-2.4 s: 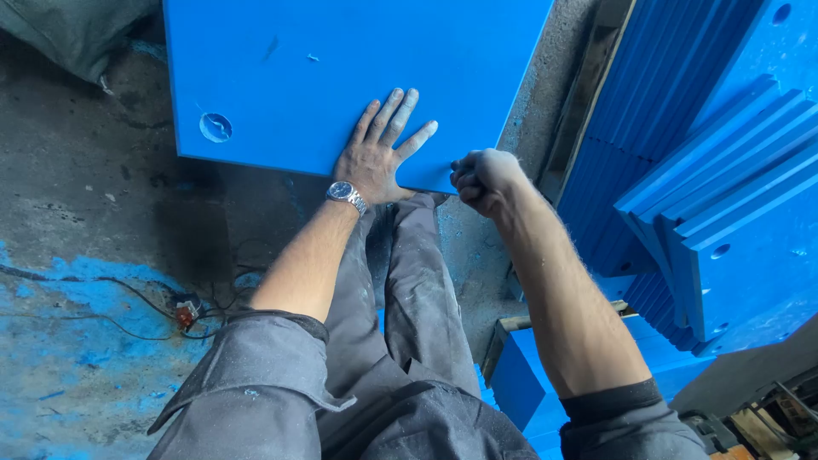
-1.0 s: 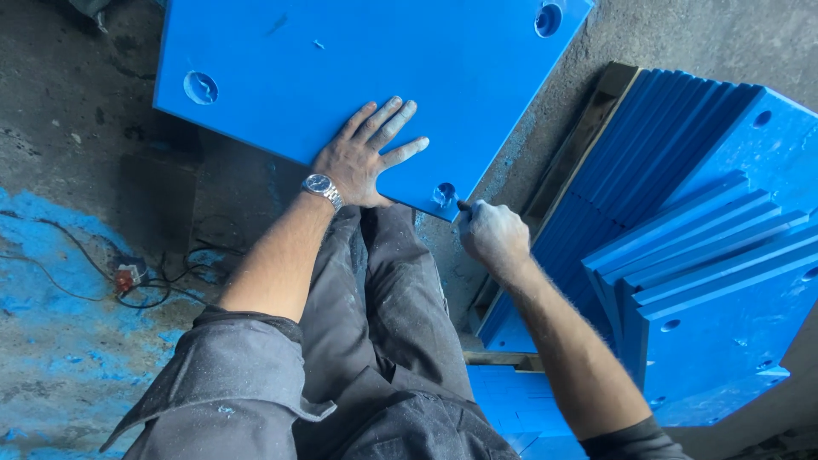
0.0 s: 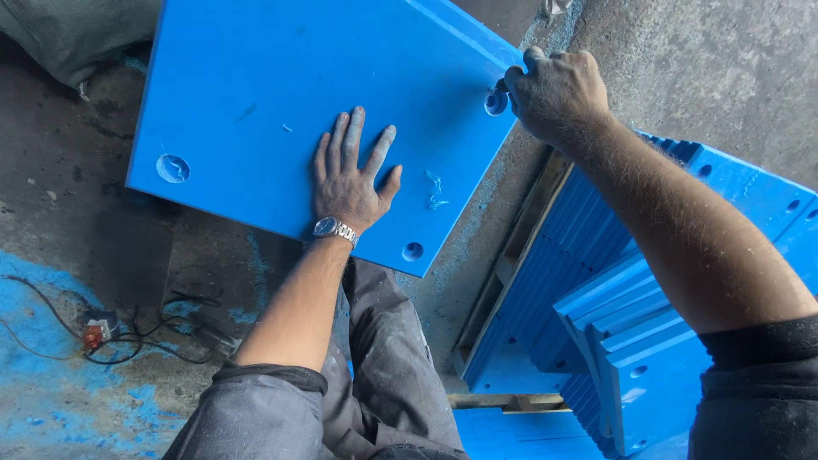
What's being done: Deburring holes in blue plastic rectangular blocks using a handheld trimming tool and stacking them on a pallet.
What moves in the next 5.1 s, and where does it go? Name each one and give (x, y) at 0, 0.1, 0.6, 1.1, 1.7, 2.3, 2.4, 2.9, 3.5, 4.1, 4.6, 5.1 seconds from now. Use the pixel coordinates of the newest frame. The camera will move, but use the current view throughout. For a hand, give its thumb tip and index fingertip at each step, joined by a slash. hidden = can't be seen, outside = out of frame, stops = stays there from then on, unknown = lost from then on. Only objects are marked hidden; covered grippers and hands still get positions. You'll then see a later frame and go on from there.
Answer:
handheld deburring tool: (502, 87) (504, 86) (502, 126) (514, 93) (370, 44) outside outside outside outside (224, 36) (159, 157) (209, 189)
left hand: (400, 168)/(392, 127) (400, 168)/(392, 127) (400, 167)/(391, 126) (401, 165)/(394, 124) (320, 142)/(312, 98) (197, 69)/(168, 63) (199, 70)/(180, 71) (202, 75)/(173, 66) (203, 75)/(172, 64) (123, 66)/(156, 71) (190, 209)/(102, 148) (193, 212)/(100, 146)
right hand: (520, 101)/(527, 84) (521, 99)/(526, 80) (502, 127)/(516, 149) (537, 78)/(524, 86) (368, 51)/(384, 66) outside outside outside outside (232, 43)/(224, 68) (165, 171)/(181, 151) (205, 202)/(234, 204)

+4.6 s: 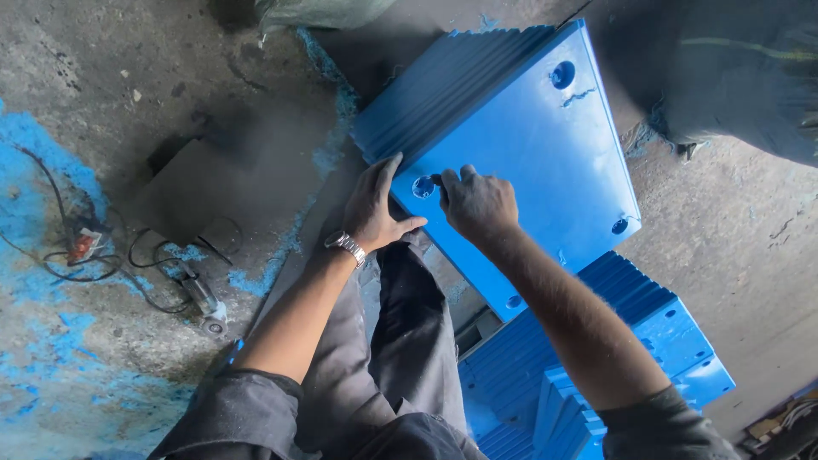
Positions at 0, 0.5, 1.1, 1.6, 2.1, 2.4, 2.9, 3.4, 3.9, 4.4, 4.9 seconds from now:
handheld deburring tool: (437, 180) (433, 210) (441, 187) (516, 292) (528, 318) (546, 325) (542, 450) outside outside outside (549, 298)
blue plastic block with four holes: (530, 172) (530, 172) (530, 172) (526, 173) (520, 187) (520, 204) (508, 344) (584, 447) outside outside outside
left hand: (423, 221)/(396, 153) (425, 224)/(398, 152) (423, 220)/(398, 154) (401, 133)/(392, 140) (410, 189)/(415, 151) (408, 243)/(402, 216) (433, 278)/(421, 282) (605, 416)/(586, 398) outside outside (548, 307)/(538, 301)
right hand: (441, 194)/(453, 184) (429, 219)/(443, 227) (452, 180)/(442, 181) (501, 285)/(494, 298) (519, 306)/(513, 317) (532, 316)/(527, 325) (537, 448)/(530, 457) outside outside outside outside/(606, 459)

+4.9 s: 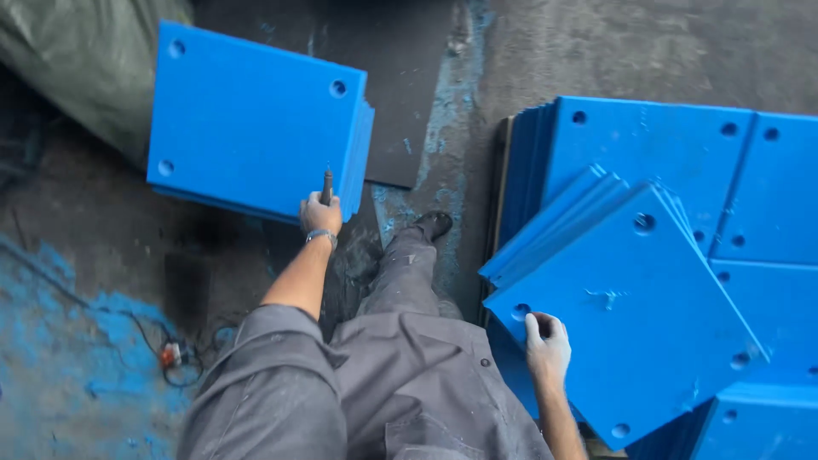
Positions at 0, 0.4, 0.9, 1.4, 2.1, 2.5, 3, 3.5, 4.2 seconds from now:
handheld deburring tool: (327, 188) (310, 189) (308, 200) stops
blue plastic block with four holes: (629, 313) (626, 309) (624, 325) (642, 338) (659, 348) (648, 337) (652, 341) (632, 345) (591, 355)
left hand: (336, 196)/(327, 197) (320, 203)/(301, 192) (463, 227)/(456, 218) (574, 293)/(560, 250) (581, 280)/(560, 259) (565, 275)/(549, 255) (583, 278)/(570, 245) (571, 274)/(555, 241) (535, 254)/(509, 255)
right hand: (531, 317)/(534, 316) (523, 282)/(530, 286) (585, 371)/(596, 380) (643, 398)/(672, 415) (718, 323)/(762, 330) (632, 330)/(655, 305) (654, 436)/(642, 434) (625, 444)/(611, 439) (637, 447)/(605, 419)

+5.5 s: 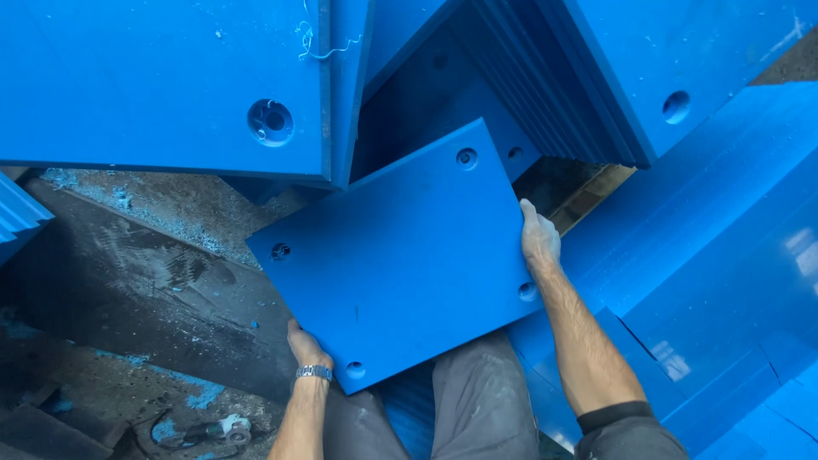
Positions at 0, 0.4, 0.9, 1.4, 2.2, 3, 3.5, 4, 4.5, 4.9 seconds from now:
blue plastic block with four holes: (396, 256) (415, 204) (424, 180) (434, 166) stops
pair of blue plastic blocks: (141, 57) (141, 57) (141, 57) (141, 57) outside outside outside (97, 89) (95, 102) (213, 247)
left hand: (296, 314)/(312, 306) (324, 275)/(338, 261) (323, 241)/(327, 242) (337, 231)/(331, 237) outside outside unknown
right hand: (528, 200)/(520, 218) (500, 108)/(504, 147) (488, 214)/(489, 227) (476, 213)/(476, 219) (321, 35)/(359, 45) (319, 76)/(378, 82) (375, 67)/(368, 109) (367, 170)/(366, 188) (386, 95)/(359, 131) (431, 187)/(424, 200)

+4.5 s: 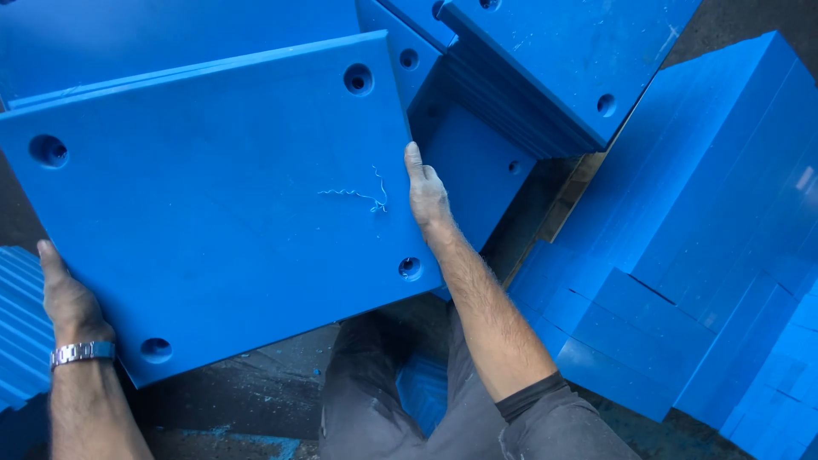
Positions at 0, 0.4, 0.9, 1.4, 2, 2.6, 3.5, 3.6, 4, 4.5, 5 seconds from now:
pair of blue plastic blocks: (230, 204) (314, 285) (427, 297) (430, 222) (433, 210) stops
pair of blue plastic blocks: (173, 32) (173, 32) (173, 32) (173, 32) (173, 32) (173, 32) (96, 148) (95, 148) (184, 172) (208, 178) (353, 239)
left hand: (47, 249)/(69, 240) (198, 378)/(221, 357) (324, 352)/(331, 342) (366, 301)/(372, 296) (358, 281)/(363, 279) (223, 290)/(217, 290) (105, 232)/(79, 233) (113, 238)/(88, 241) (183, 301)/(161, 303) (103, 246)/(146, 250) (260, 345)/(267, 334)
right hand: (413, 151)/(394, 178) (455, 203)/(449, 215) (528, 217)/(517, 232) (496, 143)/(504, 168) (505, 202)/(498, 221) (458, 184)/(463, 180) (366, 154)/(393, 145) (368, 156)/(394, 147) (421, 206)/(428, 189) (397, 98)/(391, 117) (469, 168)/(460, 176)

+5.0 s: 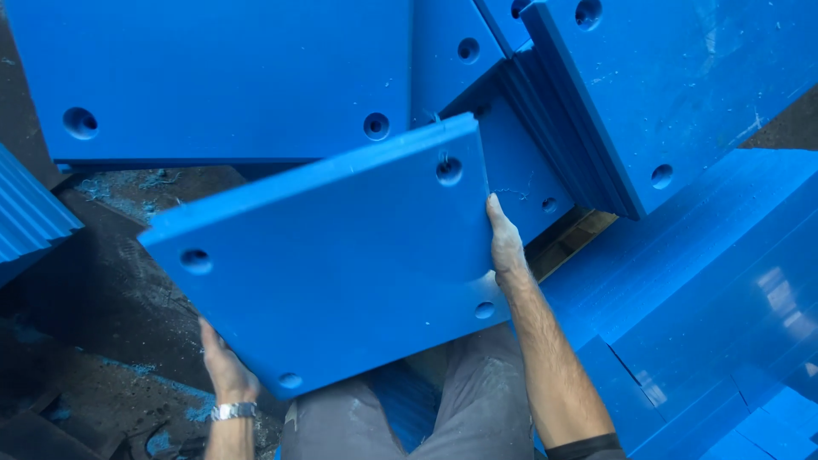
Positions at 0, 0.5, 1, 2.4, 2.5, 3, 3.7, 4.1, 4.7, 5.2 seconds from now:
pair of blue plastic blocks: (345, 256) (427, 276) (435, 221) (450, 216) (450, 216) (450, 216) (450, 216) (450, 216) (450, 216) hidden
pair of blue plastic blocks: (217, 57) (217, 57) (217, 57) (251, 49) (256, 46) (270, 100) (264, 125) (342, 261) (423, 281) (434, 232)
left hand: (200, 324)/(215, 308) (319, 333)/(331, 321) (326, 288)/(343, 283) (84, 128)/(39, 124) (91, 139)/(42, 132) (149, 237)/(110, 225) (65, 172)/(119, 174) (202, 320)/(223, 305) (311, 347)/(320, 337) (340, 300)/(341, 300)
right hand: (495, 201)/(479, 202) (540, 197)/(531, 219) (547, 232)/(553, 239) (381, 129)/(402, 131) (384, 132)/(405, 133) (408, 180)/(431, 180) (421, 121)/(416, 143) (482, 241)/(474, 247) (550, 247)/(543, 257) (553, 265)/(552, 271)

